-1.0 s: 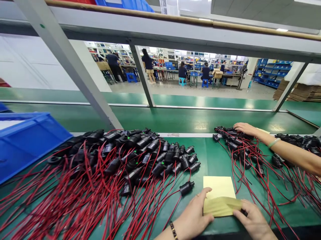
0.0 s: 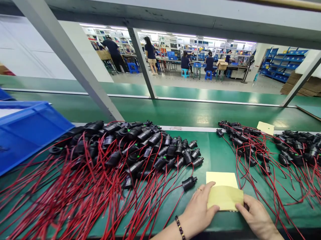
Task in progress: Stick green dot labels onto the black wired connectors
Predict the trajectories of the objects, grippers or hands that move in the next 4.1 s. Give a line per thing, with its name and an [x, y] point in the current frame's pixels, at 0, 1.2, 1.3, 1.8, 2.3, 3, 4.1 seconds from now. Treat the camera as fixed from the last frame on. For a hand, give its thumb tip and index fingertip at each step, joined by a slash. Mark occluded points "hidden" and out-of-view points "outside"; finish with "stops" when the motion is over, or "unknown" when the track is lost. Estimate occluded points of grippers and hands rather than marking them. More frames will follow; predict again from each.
left hand: [213, 210]/[215, 185] [207, 206]/[217, 195] [207, 206]/[217, 198] [207, 204]/[214, 205] [211, 205]/[214, 204] [205, 207]/[214, 203] [205, 198]/[211, 195]
right hand: [237, 202]/[237, 209] [236, 201]/[240, 210] [236, 201]/[240, 208] [237, 199]/[242, 206] [238, 199]/[242, 205] [219, 217]/[217, 207] [247, 202]/[250, 213]

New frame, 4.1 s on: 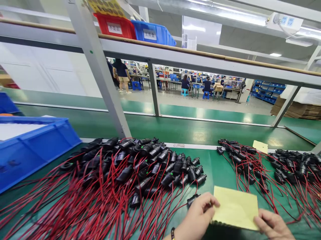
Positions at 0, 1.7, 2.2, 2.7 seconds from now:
yellow sheet of green dot stickers: [235, 208] [221, 205] [220, 198] [220, 198]
black connector with red wires: [192, 201] hidden [202, 218] [201, 223]
right hand: [252, 216]/[255, 229] [215, 187]/[214, 192] [217, 201]/[217, 208] [222, 214]/[222, 219]

